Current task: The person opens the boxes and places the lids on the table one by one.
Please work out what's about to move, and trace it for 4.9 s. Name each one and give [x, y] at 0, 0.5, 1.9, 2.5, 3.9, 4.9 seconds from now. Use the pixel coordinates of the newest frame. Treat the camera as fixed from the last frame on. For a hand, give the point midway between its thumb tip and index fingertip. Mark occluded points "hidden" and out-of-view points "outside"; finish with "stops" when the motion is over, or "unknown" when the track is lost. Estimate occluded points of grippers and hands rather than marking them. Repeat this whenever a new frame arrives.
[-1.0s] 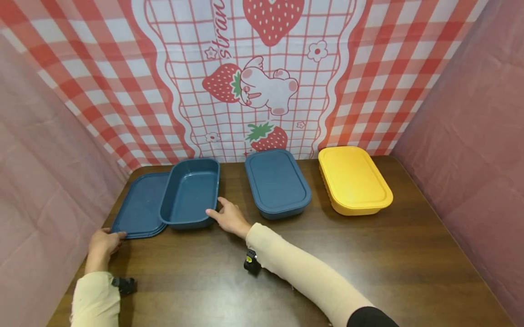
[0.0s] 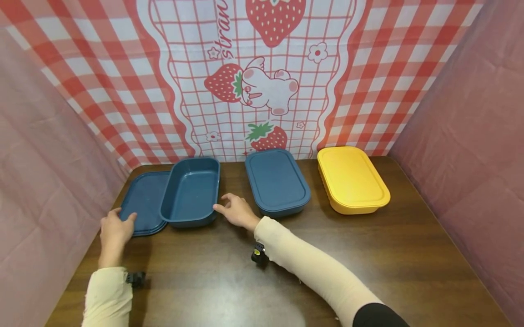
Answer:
left hand: [133, 211] [147, 202] [179, 190] [195, 186] [224, 182] [240, 185]
right hand: [223, 201] [224, 200] [229, 193] [239, 189] [259, 181] [275, 181]

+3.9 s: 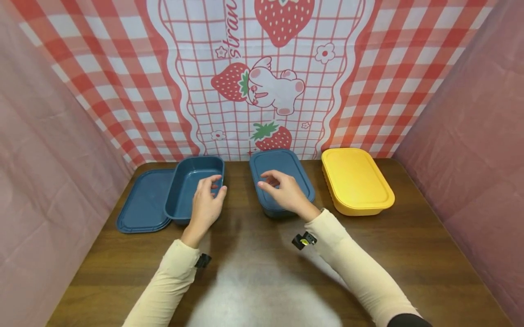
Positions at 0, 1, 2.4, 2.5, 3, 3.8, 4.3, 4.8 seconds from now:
left hand: [229, 181] [245, 184] [261, 188] [262, 188] [267, 192] [270, 198] stops
right hand: [264, 180] [280, 180] [294, 183] [296, 182] [304, 180] [311, 185] stops

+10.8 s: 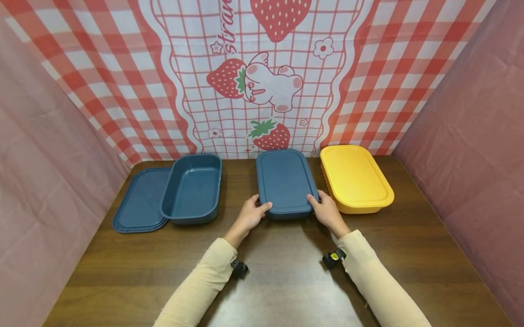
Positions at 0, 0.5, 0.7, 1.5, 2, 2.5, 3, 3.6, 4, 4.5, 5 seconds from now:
left hand: [272, 198] [272, 198] [271, 198] [272, 198] [269, 194] [270, 193] [278, 195] [290, 204] [293, 208] stops

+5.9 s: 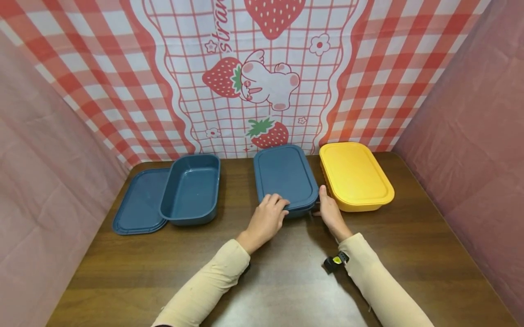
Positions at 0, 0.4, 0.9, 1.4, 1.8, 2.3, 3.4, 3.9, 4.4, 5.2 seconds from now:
blue plastic box lid: [285, 177] [285, 175] [284, 172] [283, 170] [279, 168] [274, 166] [268, 159] [263, 159] [260, 163] [259, 168]
left hand: [294, 207] [293, 203] [291, 199] [287, 196] [283, 195] [279, 196] [271, 189] [268, 189] [265, 190] [264, 194]
right hand: [324, 189] [322, 189] [315, 192] [314, 193] [314, 194] [314, 195] [320, 193] stops

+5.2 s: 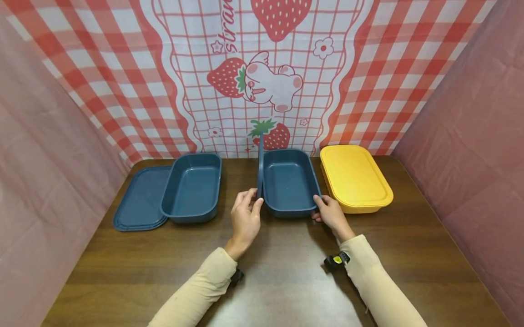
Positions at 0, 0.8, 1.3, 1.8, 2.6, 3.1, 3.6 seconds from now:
blue plastic box lid: [261, 168] [264, 169] [257, 170] [255, 171] [254, 174] stops

